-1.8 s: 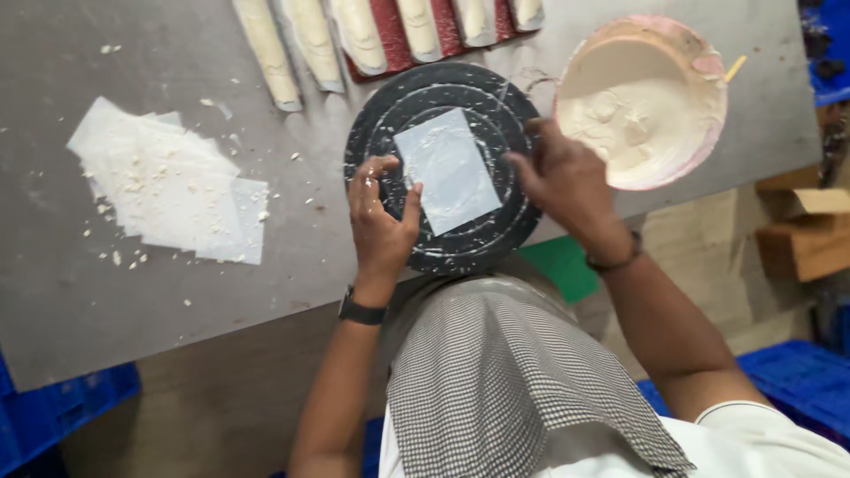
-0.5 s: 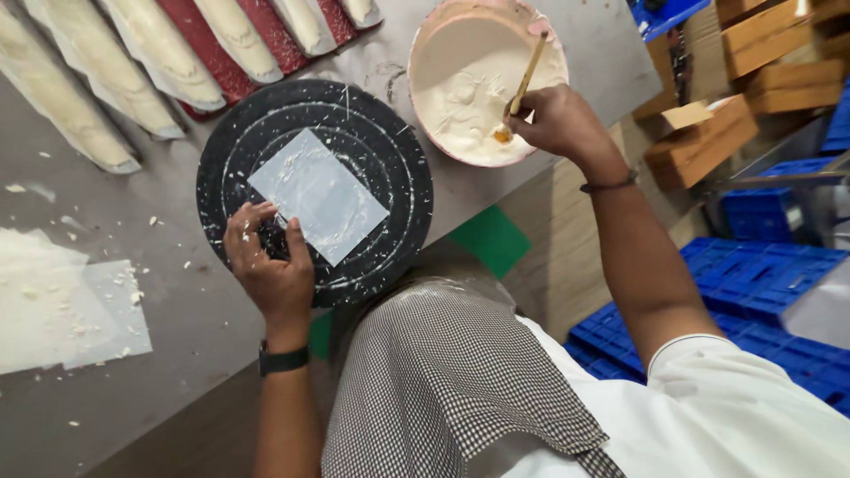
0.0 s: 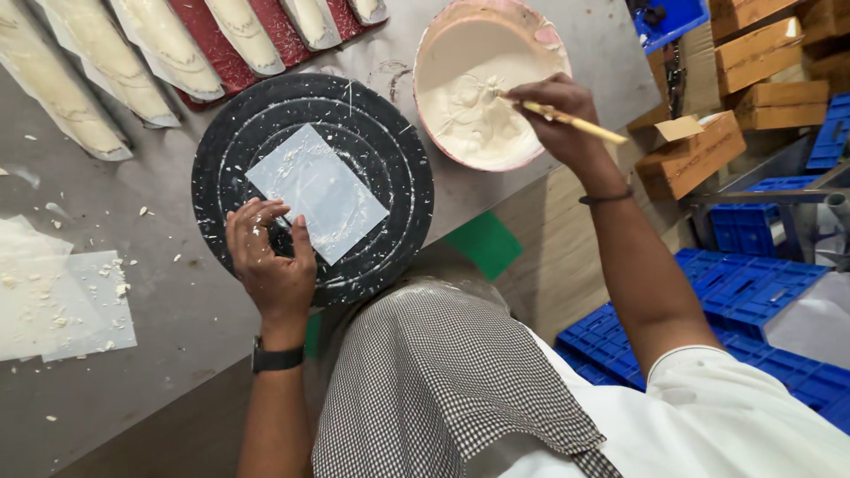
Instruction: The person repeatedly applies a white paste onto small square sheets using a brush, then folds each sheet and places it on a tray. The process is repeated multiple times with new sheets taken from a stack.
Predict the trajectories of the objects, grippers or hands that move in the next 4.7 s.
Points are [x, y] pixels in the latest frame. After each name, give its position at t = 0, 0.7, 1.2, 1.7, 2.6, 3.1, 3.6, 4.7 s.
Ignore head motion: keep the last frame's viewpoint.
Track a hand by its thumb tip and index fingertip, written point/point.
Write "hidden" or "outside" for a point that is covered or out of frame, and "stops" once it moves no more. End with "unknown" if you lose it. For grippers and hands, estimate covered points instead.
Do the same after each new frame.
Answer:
wooden-handled brush: [558, 116] [460, 111] [363, 142] [376, 150] [559, 39] [555, 121] [571, 68] [347, 190]
left hand: [297, 220]/[286, 214] [351, 221]/[279, 176] [370, 232]/[277, 167] [373, 231]/[279, 169] [362, 238]/[271, 174] [357, 245]/[261, 179] [361, 236]/[271, 174] [377, 228]/[279, 166]
right hand: [518, 108]/[512, 97] [415, 144]/[409, 137] [335, 150]/[342, 147] [348, 160]/[350, 154] [502, 64]/[513, 57] [528, 108]/[526, 103] [530, 78]/[518, 80] [336, 166]/[341, 163]

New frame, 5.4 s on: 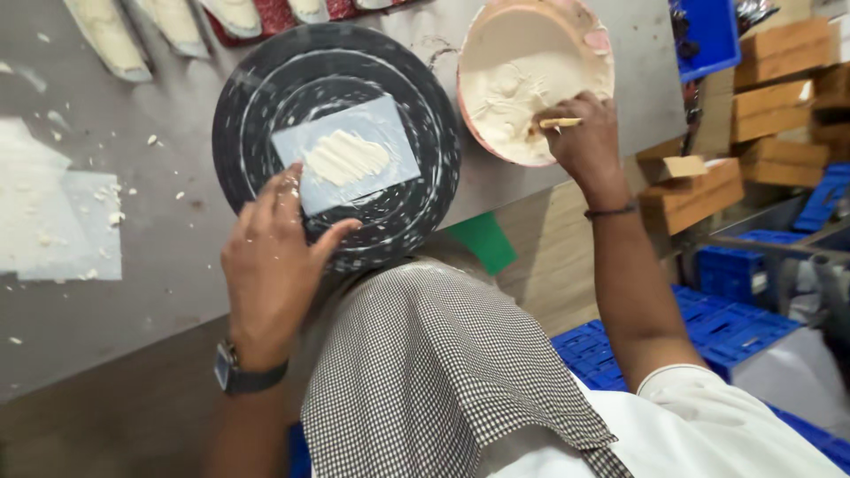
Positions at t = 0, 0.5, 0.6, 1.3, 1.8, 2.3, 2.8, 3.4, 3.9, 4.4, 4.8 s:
wooden-handled brush: [555, 123] [630, 96] [618, 84] [404, 131] [405, 164] [427, 151] [584, 126] [653, 131] [534, 87] [424, 172] [471, 123]
translucent square sheet: [345, 155] [346, 147] [359, 141] stops
black round turntable: [337, 147] [339, 146] [354, 144] stops
left hand: [354, 227]/[291, 167] [351, 196]/[275, 118] [364, 204]/[282, 122] [404, 192]/[302, 119] [391, 202]/[299, 114] [381, 212]/[293, 120] [372, 216]/[280, 123] [373, 214]/[284, 120] [385, 206]/[299, 117] [395, 200]/[308, 110] [393, 203]/[303, 112]
right hand: [543, 124]/[538, 121] [609, 83]/[605, 71] [595, 77]/[585, 71] [376, 118]/[375, 109] [380, 142]/[381, 139] [395, 147]/[398, 146] [561, 135]/[560, 126] [604, 115]/[610, 101] [473, 106]/[469, 98] [399, 153]/[397, 153] [415, 143]/[415, 142]

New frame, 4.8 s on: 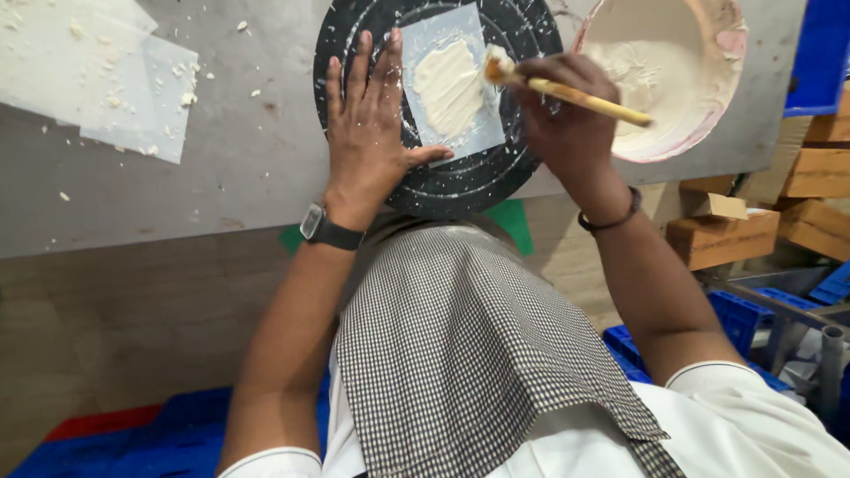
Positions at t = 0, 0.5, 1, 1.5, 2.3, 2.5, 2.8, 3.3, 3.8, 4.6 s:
wooden-handled brush: [568, 94] [524, 72] [516, 47] [766, 87] [756, 97] [683, 72] [517, 82] [552, 30] [559, 61] [593, 83]
left hand: [451, 161]/[390, 35] [449, 161]/[385, 39] [451, 157]/[385, 39] [441, 171]/[373, 84] [425, 145]/[372, 37] [443, 160]/[372, 36] [455, 158]/[390, 33] [452, 162]/[395, 34] [444, 162]/[388, 30] [431, 172]/[387, 34]
right hand: [499, 101]/[501, 100] [484, 78]/[482, 94] [484, 50]/[487, 48] [690, 60]/[691, 61] [730, 78]/[730, 68] [634, 66]/[633, 63] [459, 89]/[466, 71] [478, 43]/[486, 40] [495, 62]/[500, 57] [533, 76]/[539, 64]

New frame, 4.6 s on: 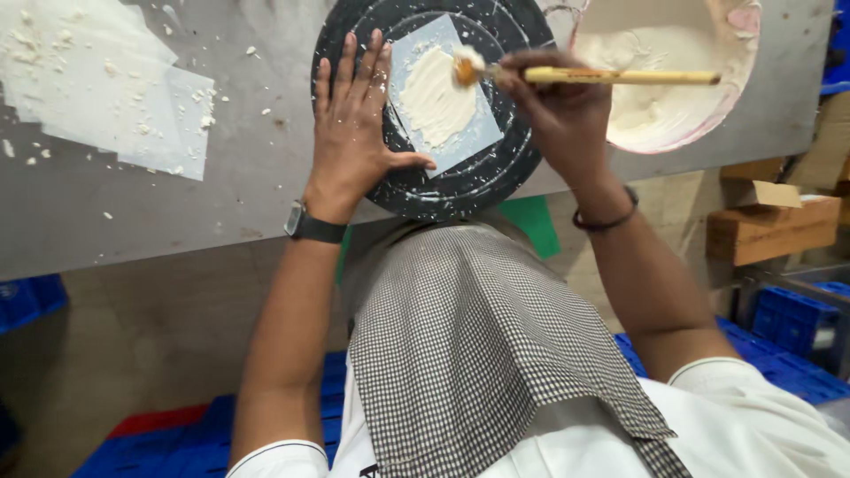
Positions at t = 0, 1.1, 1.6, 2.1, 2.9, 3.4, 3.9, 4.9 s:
wooden-handled brush: [584, 76] [511, 105] [489, 107] [608, 20] [573, 89] [583, 84] outside [799, 45]
translucent square sheet: [440, 96] [440, 96] [440, 96] [440, 96] [440, 96] [440, 96] [440, 96] [436, 67]
left hand: [433, 175]/[381, 45] [404, 112]/[371, 57] [416, 116]/[372, 50] [415, 116]/[367, 51] [418, 154]/[350, 88] [431, 153]/[358, 82] [389, 72]/[366, 26] [359, 25]/[363, 9]
right hand: [523, 74]/[528, 62] [454, 112]/[465, 100] [461, 97]/[469, 90] [546, 11]/[557, 7] [495, 82]/[507, 70] [514, 57]/[525, 47] outside/[848, 13] [529, 134]/[570, 78]

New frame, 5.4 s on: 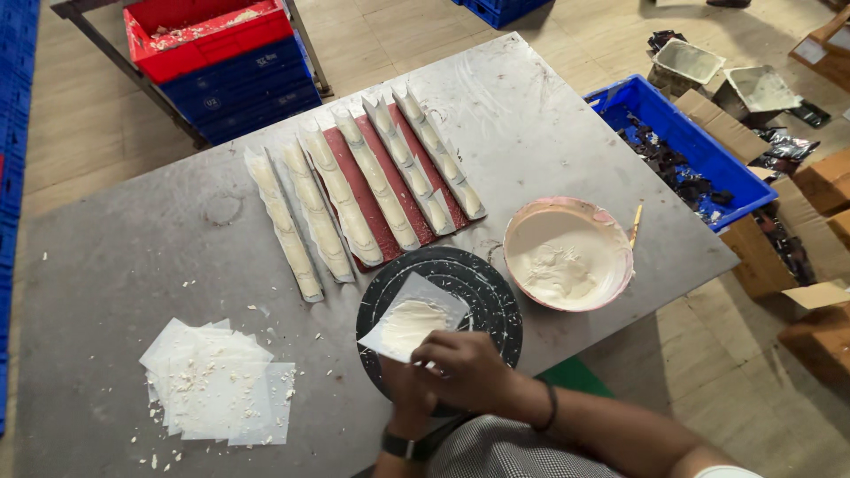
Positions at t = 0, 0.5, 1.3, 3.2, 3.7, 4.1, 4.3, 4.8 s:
translucent square sheet: [413, 323] [449, 331] [447, 329] hidden hidden hidden hidden hidden
translucent square sheet: [262, 404] [262, 404] [262, 404] [262, 404] [262, 404] [265, 397] [261, 380] [359, 327]
left hand: [404, 347]/[414, 327] [466, 359]/[469, 342] [410, 334]/[453, 325] [367, 350]/[351, 343] [297, 374]/[266, 372] [259, 390]/[242, 390] [262, 399]/[254, 399] [350, 354]/[340, 346]
right hand: [418, 372]/[416, 361] [507, 286]/[506, 267] [462, 364]/[467, 342] unknown

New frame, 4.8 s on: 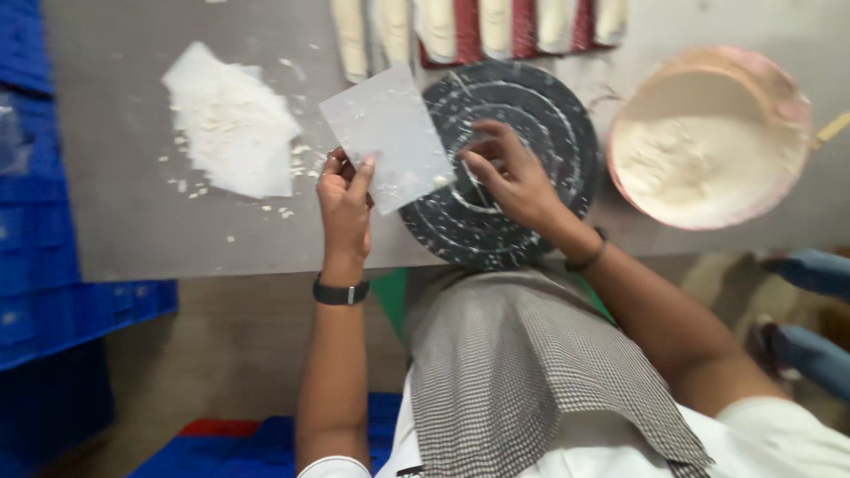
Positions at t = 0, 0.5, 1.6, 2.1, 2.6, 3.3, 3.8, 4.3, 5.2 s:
wooden-handled brush: [826, 133] [826, 133] [826, 133] outside [771, 98] [717, 104] outside [557, 185] [500, 166]
translucent square sheet: [386, 138] [489, 161] [487, 173] stops
left hand: [369, 163]/[362, 149] [433, 189]/[421, 168] [425, 183]/[415, 161] [437, 179]/[430, 163] [444, 179]/[440, 169] [444, 181]/[440, 175] [451, 185]/[445, 176] [503, 224]/[459, 146] [512, 222]/[454, 144]
right hand: [472, 163]/[477, 136] [527, 180]/[542, 153] [788, 174]/[798, 186] outside [690, 107]/[696, 103] [671, 116]/[675, 109] [837, 128]/[838, 115] [522, 186]/[525, 177] [514, 140]/[519, 141]

